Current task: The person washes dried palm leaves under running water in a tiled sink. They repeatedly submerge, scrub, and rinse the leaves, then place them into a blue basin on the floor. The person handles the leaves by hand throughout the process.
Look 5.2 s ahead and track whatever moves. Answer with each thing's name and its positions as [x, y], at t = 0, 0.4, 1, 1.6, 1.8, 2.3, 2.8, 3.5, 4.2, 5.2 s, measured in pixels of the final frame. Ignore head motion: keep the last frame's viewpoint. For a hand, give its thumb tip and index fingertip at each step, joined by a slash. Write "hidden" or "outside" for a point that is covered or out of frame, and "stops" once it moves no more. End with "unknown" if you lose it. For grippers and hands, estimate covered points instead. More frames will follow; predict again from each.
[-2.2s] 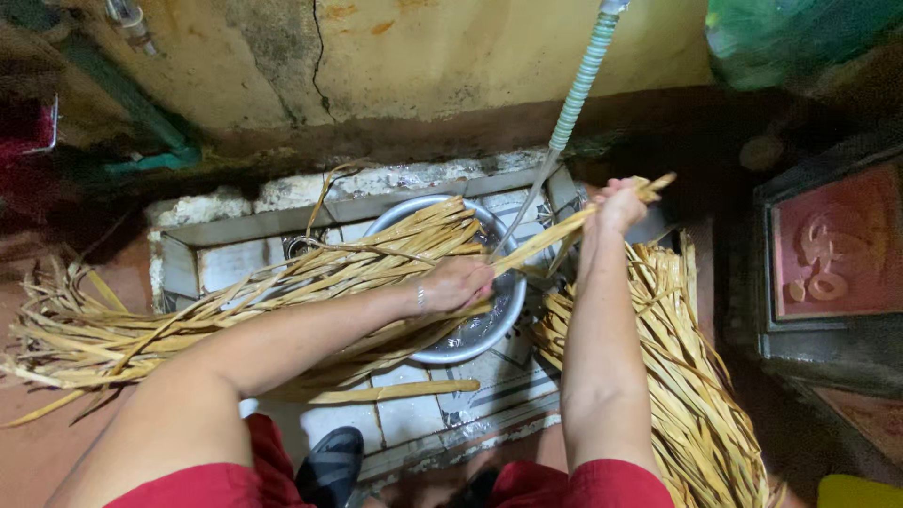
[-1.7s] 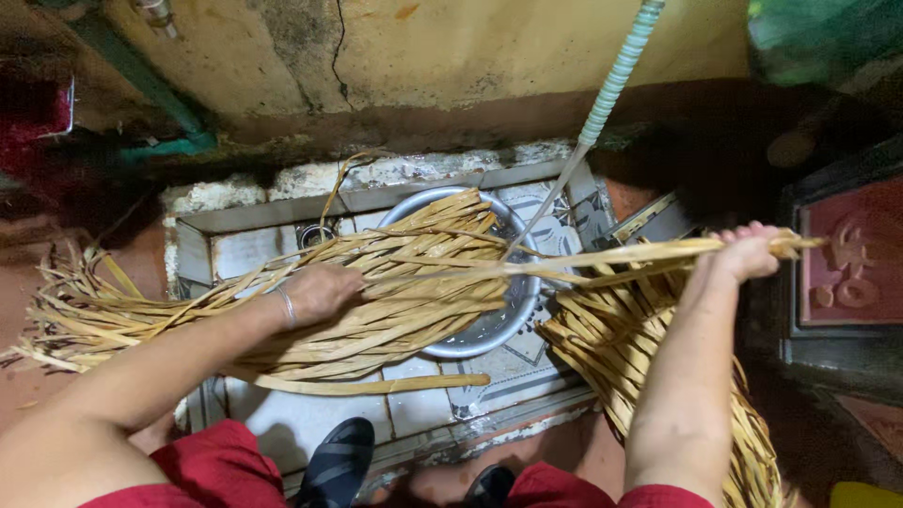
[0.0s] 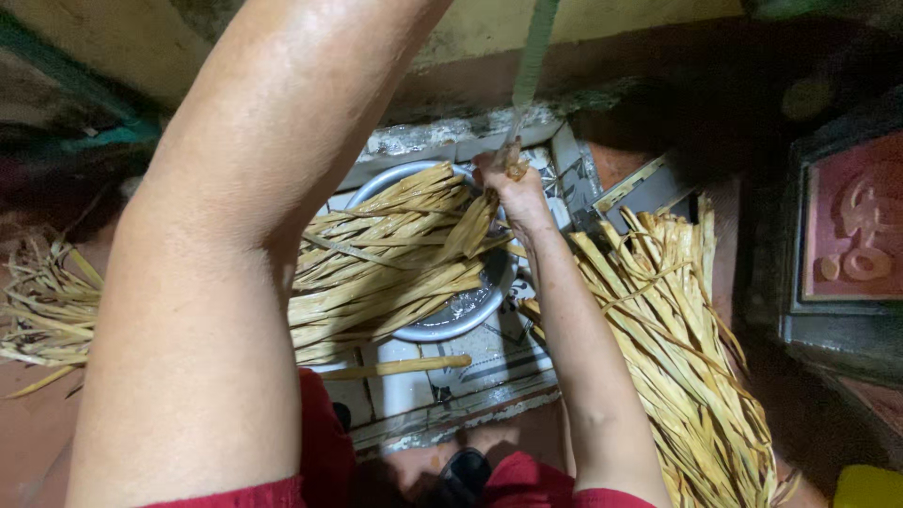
small bunch of dried palm leaves: [477, 223] [491, 212] [541, 244] [485, 222] [483, 213] [479, 213] [477, 219] [465, 227] [471, 206] [492, 220]
right hand: [483, 166]/[479, 164] [522, 152]/[517, 151] [577, 174]/[579, 182] [491, 229]/[482, 205] [489, 229]/[481, 217] [478, 224]/[473, 212] [482, 229]/[482, 224] [456, 231]/[454, 220] [462, 209]/[470, 184] [523, 125]/[509, 133]

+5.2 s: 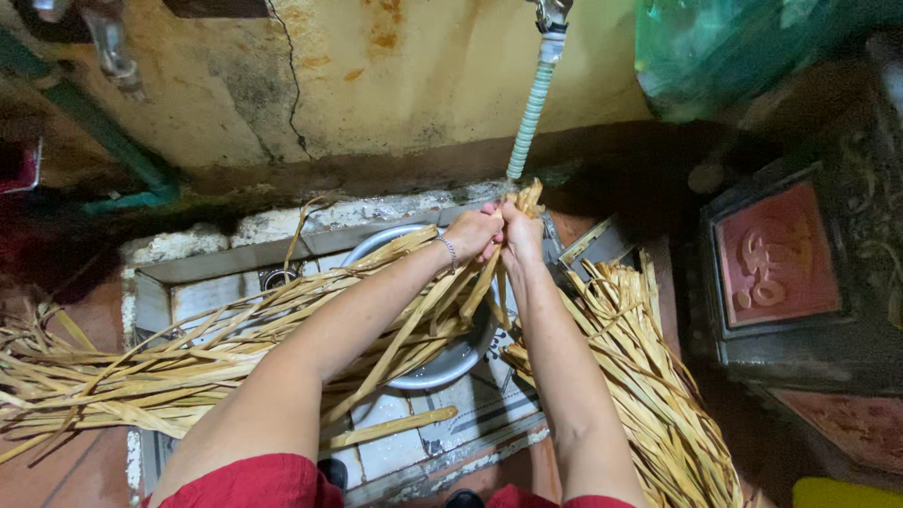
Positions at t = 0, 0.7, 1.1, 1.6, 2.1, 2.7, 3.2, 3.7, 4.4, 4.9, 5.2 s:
small bunch of dried palm leaves: [484, 271] [509, 243] [523, 265] [545, 289] [537, 266] [522, 289] [478, 253] [478, 255] [488, 262] [501, 262] [521, 248]
left hand: [505, 216]/[501, 238] [482, 265]/[479, 287] [452, 306]/[443, 328] [378, 333]/[367, 336] [320, 310]/[329, 298] [408, 340]/[410, 341] [459, 250]/[462, 262] [496, 199]/[484, 214] [435, 299]/[425, 312] [339, 320]/[332, 320] [270, 309]/[273, 297]
right hand: [505, 196]/[494, 201] [551, 189]/[549, 193] [601, 220]/[601, 214] [673, 258]/[670, 255] [649, 217]/[642, 219] [602, 252]/[590, 251] [499, 218]/[497, 206] [496, 192]/[489, 187] [548, 193]/[539, 199] [612, 214]/[608, 215] [656, 204]/[646, 207]

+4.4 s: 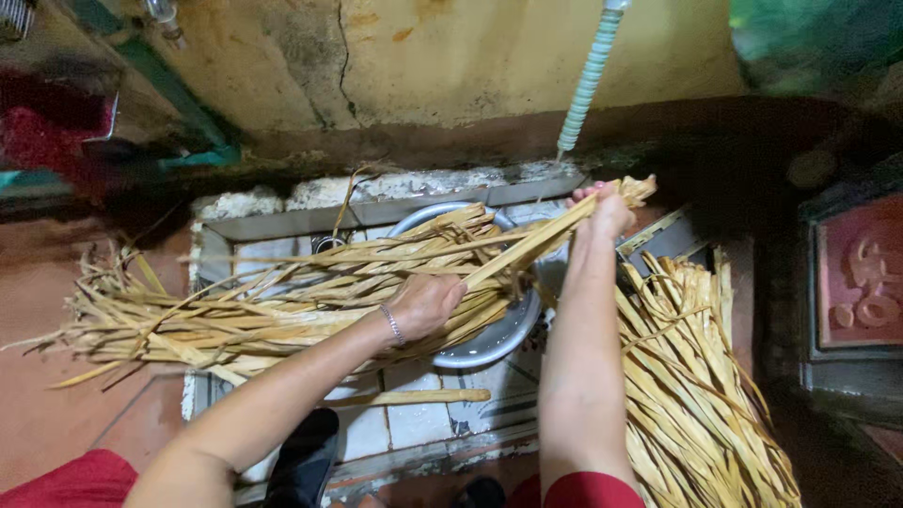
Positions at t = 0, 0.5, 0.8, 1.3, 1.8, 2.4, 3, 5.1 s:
small bunch of dried palm leaves: [529, 247] [534, 244] [560, 232] [554, 238] [518, 236] [445, 246] [446, 260] hidden
large loose pile of dried palm leaves: [296, 310] [296, 310] [296, 310] [296, 310] [296, 310] [310, 297] [297, 317] [303, 300]
left hand: [466, 281]/[455, 294] [369, 292]/[363, 292] [309, 275]/[312, 263] [580, 302]/[581, 228] [397, 258]/[408, 240] [447, 303]/[457, 278] [446, 286]/[440, 276] [409, 319]/[401, 304]
right hand: [608, 175]/[597, 181] [683, 205]/[679, 205] [742, 196]/[729, 198] [697, 183]/[667, 200] [705, 245]/[730, 235] [466, 278]/[458, 265] [462, 258]/[466, 274] unknown

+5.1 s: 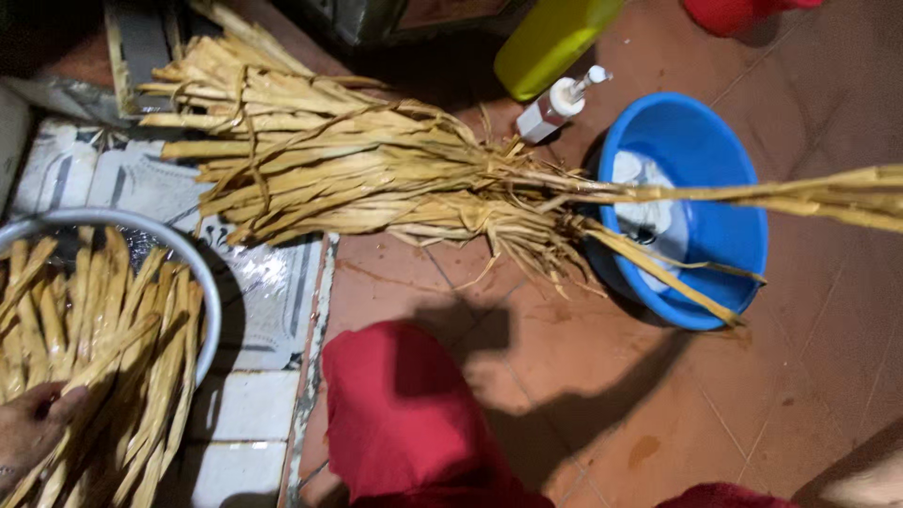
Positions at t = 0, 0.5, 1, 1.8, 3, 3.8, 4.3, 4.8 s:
small bunch of dried palm leaves: hidden hidden [694, 270] [654, 244] hidden hidden hidden hidden
thin bunch of dried palm leaves: [99, 370] [132, 378] [131, 374] [28, 264] [20, 254] outside outside outside
left hand: [101, 367]/[80, 370] [134, 380]/[115, 387] [122, 369]/[99, 372] [36, 282]/[18, 272] outside outside/[21, 250] outside outside

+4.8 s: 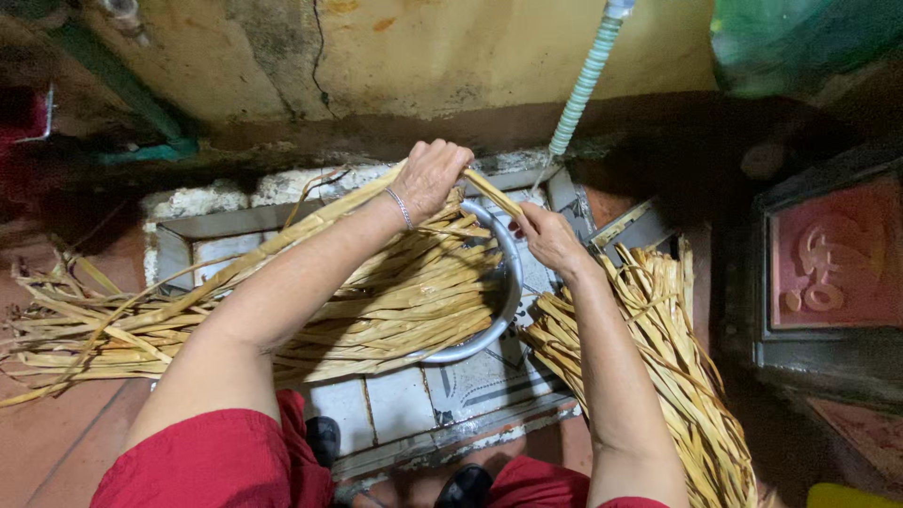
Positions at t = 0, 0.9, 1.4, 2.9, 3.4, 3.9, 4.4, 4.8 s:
thin bunch of dried palm leaves: [473, 179] [492, 181] [497, 177] [518, 167] [496, 211] [433, 262] [475, 287] [492, 246]
left hand: [454, 178]/[468, 163] [480, 173]/[481, 175] [493, 180]/[488, 170] [506, 171]/[516, 169] [436, 226]/[422, 237] [355, 259]/[362, 255] [433, 244]/[437, 231] [490, 240]/[494, 223]
right hand: [520, 216]/[516, 219] [528, 202]/[525, 199] [526, 201]/[526, 198] [554, 192]/[566, 168] [596, 179]/[577, 184] [521, 187]/[507, 191] [545, 233]/[532, 233] [531, 202]/[530, 203]

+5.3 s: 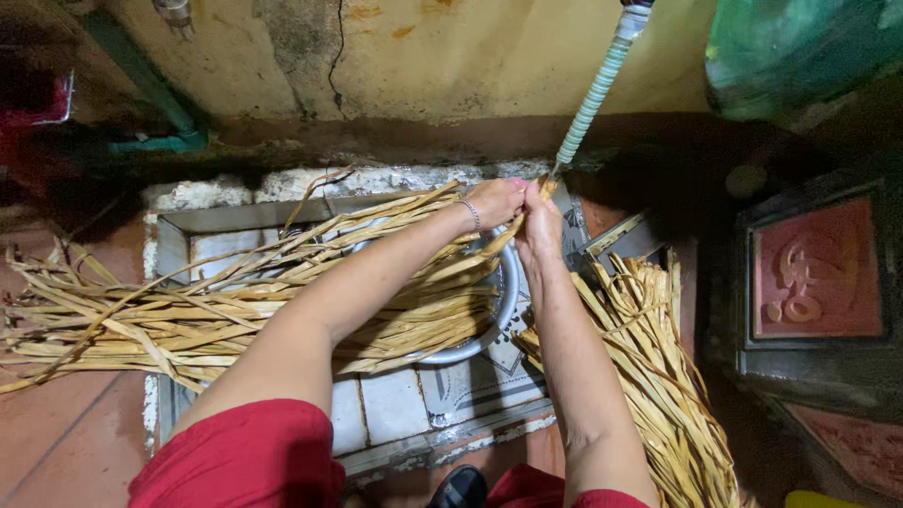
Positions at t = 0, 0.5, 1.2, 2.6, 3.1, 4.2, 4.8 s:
thin bunch of dried palm leaves: [491, 247] [506, 213] [469, 232] [453, 308] [458, 316] [466, 308] [491, 275]
left hand: [538, 197]/[534, 193] [516, 212]/[509, 219] [437, 248]/[427, 264] [319, 237]/[318, 218] [366, 212]/[364, 212] [500, 219]/[497, 205] [553, 188]/[547, 197]
right hand: [534, 178]/[522, 180] [526, 166]/[518, 167] [525, 182]/[516, 176] [531, 210]/[516, 219] [499, 232]/[495, 241] [497, 227]/[506, 229] [550, 194]/[536, 187]

